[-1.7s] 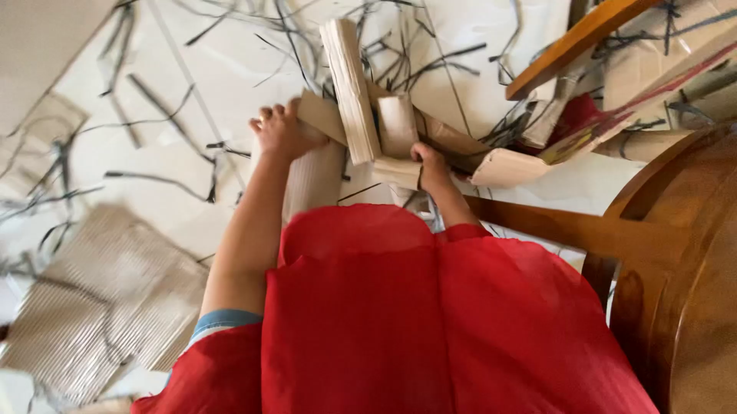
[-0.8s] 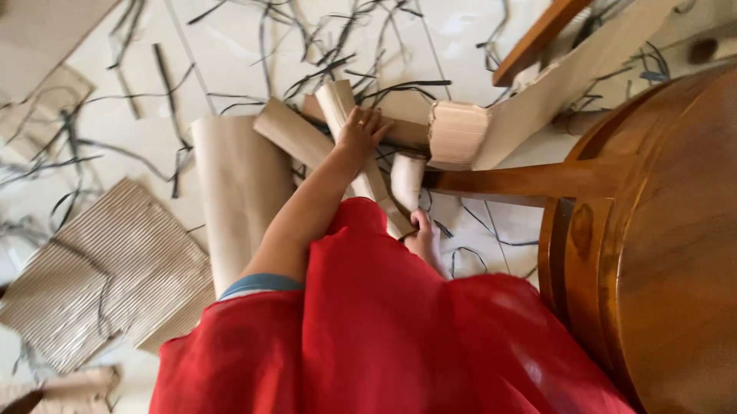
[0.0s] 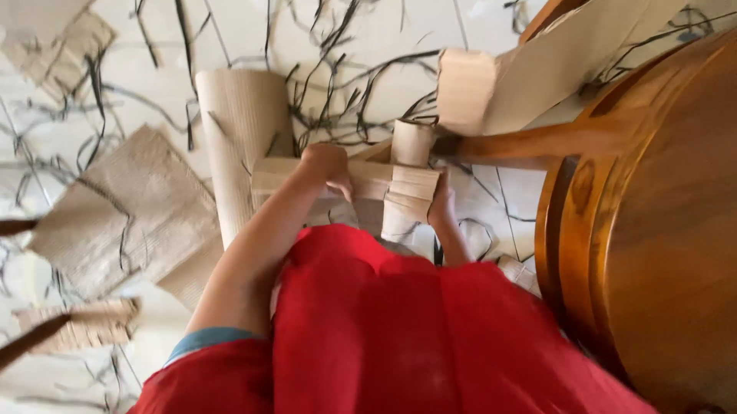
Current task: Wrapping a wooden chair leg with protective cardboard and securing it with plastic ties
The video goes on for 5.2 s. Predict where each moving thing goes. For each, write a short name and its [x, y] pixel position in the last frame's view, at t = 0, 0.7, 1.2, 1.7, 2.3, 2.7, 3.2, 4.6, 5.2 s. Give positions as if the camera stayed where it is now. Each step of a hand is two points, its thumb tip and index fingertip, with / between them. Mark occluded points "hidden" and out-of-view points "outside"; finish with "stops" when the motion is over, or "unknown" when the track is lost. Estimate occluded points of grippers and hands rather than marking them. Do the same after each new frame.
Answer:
curled corrugated cardboard sleeve: [366, 158] [296, 143] [552, 145] [711, 314] outside outside outside outside outside
long folded cardboard strip: [343, 179] outside stops
left hand: [348, 200]/[331, 177] [289, 156]/[267, 126] [477, 182]/[512, 106] [625, 343]/[687, 273] outside/[679, 381] outside outside outside outside
right hand: [439, 161]/[429, 167] [412, 176]/[412, 161] [532, 197]/[569, 188] outside outside outside outside outside outside

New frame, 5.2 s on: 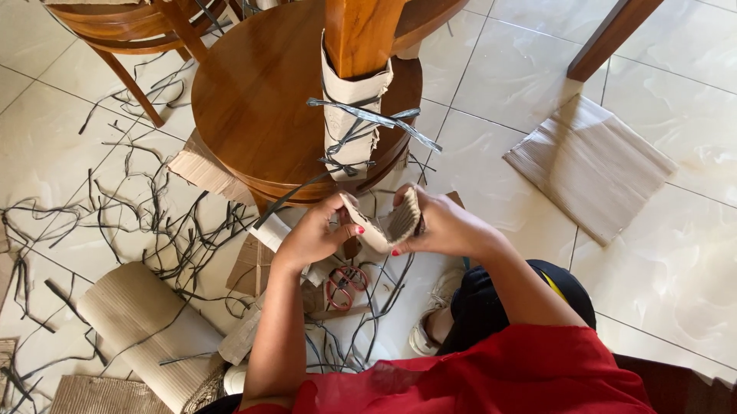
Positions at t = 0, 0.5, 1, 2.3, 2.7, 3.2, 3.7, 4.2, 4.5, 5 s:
curled corrugated cardboard sleeve: [381, 227] [380, 225] [380, 227] [375, 231] [373, 236] [369, 247] [363, 246] [352, 244] [356, 238] [373, 230]
dark plastic tie: [405, 270] [415, 276] [409, 278] [414, 222] [394, 234] [405, 237] [376, 241] [369, 252] [369, 236] [386, 205]
left hand: [361, 231]/[359, 217] [360, 233]/[356, 220] [360, 234]/[358, 220] [337, 199]/[343, 199] [346, 202]/[347, 203] [349, 217]/[346, 223] [337, 230]/[333, 227] [350, 219]/[346, 217] [352, 220]/[348, 212] [354, 214]/[354, 200]
right hand: [397, 253]/[395, 207] [395, 241]/[406, 200] [389, 254]/[397, 205] [400, 200]/[412, 200] [400, 191]/[409, 196] [411, 205]/[418, 207] [393, 207]/[395, 205] [367, 212]/[357, 207] [389, 193]/[383, 188] [388, 210]/[392, 202]

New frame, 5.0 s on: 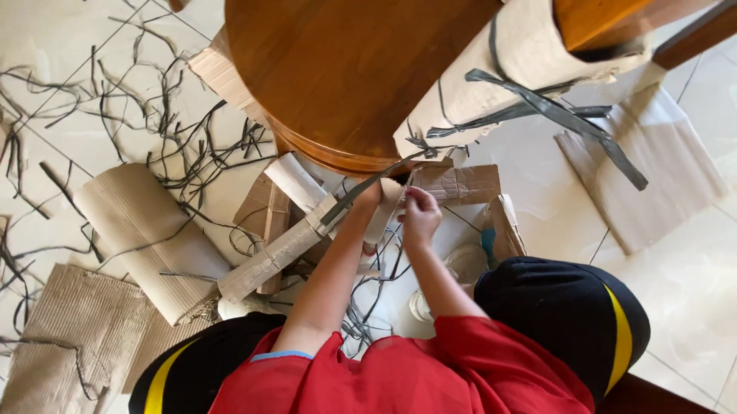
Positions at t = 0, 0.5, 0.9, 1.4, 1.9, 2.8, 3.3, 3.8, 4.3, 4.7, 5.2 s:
curled corrugated cardboard sleeve: [383, 209] [381, 220] [378, 221] [367, 222] [368, 228] [382, 255] [377, 248] [380, 237] stops
dark plastic tie: [407, 190] [417, 237] [427, 235] [389, 195] [367, 194] [387, 204] [377, 206] [380, 197] [381, 198] [380, 196] [386, 200]
left hand: [366, 188]/[369, 172] [376, 191]/[381, 185] [392, 218]/[389, 197] [362, 202]/[363, 197] [374, 192]/[361, 187] [389, 208]/[394, 206] [380, 205]/[384, 202] [383, 203]/[377, 193] [373, 197]/[371, 195] [374, 197]/[374, 196] [384, 201]/[386, 200]
right hand: [407, 195]/[414, 187] [385, 207]/[392, 185] [387, 207]/[403, 191] [379, 204]/[382, 198] [384, 203]/[390, 189] [396, 208]/[394, 201] [394, 212]/[385, 201] [390, 203]/[391, 198] [393, 202]/[381, 201] [404, 210]/[383, 201] [403, 215]/[384, 207]

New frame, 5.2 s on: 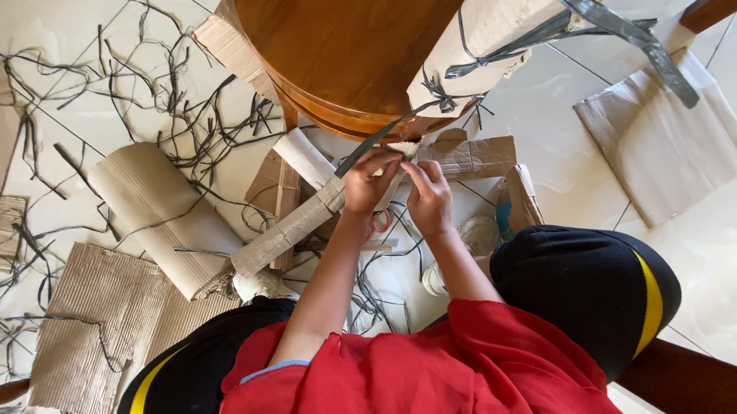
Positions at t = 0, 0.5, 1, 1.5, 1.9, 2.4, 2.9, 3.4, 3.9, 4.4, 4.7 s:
dark plastic tie: [402, 158] [405, 167] [409, 168] [410, 154] [415, 157] [416, 155] [414, 162] [416, 159] [422, 152] stops
left hand: [399, 160]/[401, 158] [400, 171]/[400, 166] [400, 169]/[394, 169] [395, 164]/[394, 160] [409, 184]/[414, 180] [405, 169]/[405, 168] [402, 165]/[407, 170] [413, 167]/[412, 164] [412, 160]/[416, 155] [416, 156]/[413, 148] [416, 157]/[413, 148]
right hand: [419, 173]/[399, 164] [424, 170]/[404, 163] [417, 166]/[408, 159] [430, 149]/[427, 149] [443, 149]/[436, 146] [438, 158]/[423, 153] [421, 162]/[426, 155] [424, 151]/[427, 146] [432, 156]/[429, 154] [428, 167]/[425, 150] [427, 160]/[422, 153]

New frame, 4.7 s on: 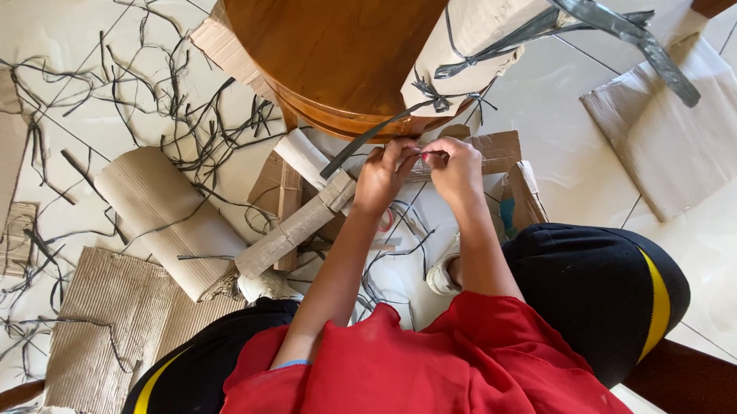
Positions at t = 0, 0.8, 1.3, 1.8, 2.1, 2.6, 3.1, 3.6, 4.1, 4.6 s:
dark plastic tie: [419, 152] [420, 153] [421, 150] [421, 155] [415, 156] [413, 157] [404, 156] [405, 156] [407, 154] [404, 160]
left hand: [416, 157]/[412, 147] [410, 159]/[413, 161] [410, 162]/[414, 163] [410, 159]/[415, 160] [409, 158]/[411, 160] [407, 158]/[410, 161] [404, 158]/[405, 162] [401, 157]/[404, 162] [403, 156]/[404, 160] [399, 169]/[402, 167]
right hand: [427, 159]/[421, 152] [428, 168]/[424, 163] [426, 160]/[431, 149] [427, 156]/[427, 148] [425, 158]/[420, 153] [419, 161]/[416, 162] [421, 162]/[411, 160] [414, 160]/[410, 163] stops

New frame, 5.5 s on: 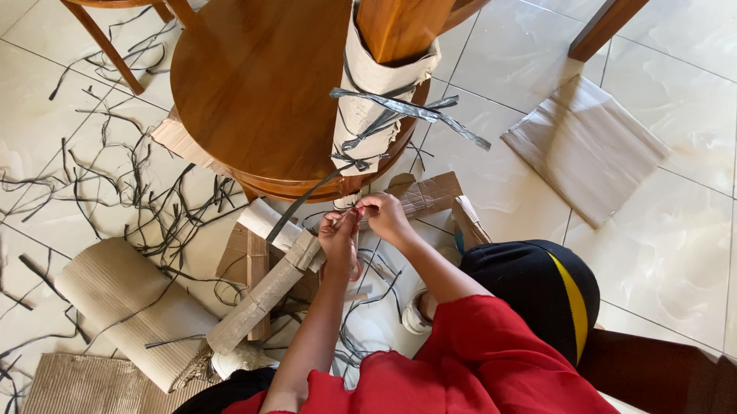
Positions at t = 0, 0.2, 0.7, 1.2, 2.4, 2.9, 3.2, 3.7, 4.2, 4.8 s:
dark plastic tie: hidden hidden hidden hidden [348, 261] [352, 259] [357, 253] [370, 248] [372, 248] [380, 251]
left hand: [352, 212]/[339, 217] [354, 212]/[336, 219] [349, 218]/[328, 224] [334, 246]/[331, 247] [339, 294]/[342, 288] [340, 294]/[342, 288] [341, 292]/[341, 286] [339, 280]/[340, 277] [336, 272]/[316, 260] [344, 282]/[337, 267]
right hand: [361, 212]/[357, 209] [363, 213]/[358, 208] [368, 203]/[367, 195] [370, 260]/[369, 255] [371, 271]/[369, 262] [376, 273]/[376, 262] [378, 274]/[377, 264] [389, 292]/[392, 281] [390, 282]/[391, 277] [383, 266]/[387, 269]

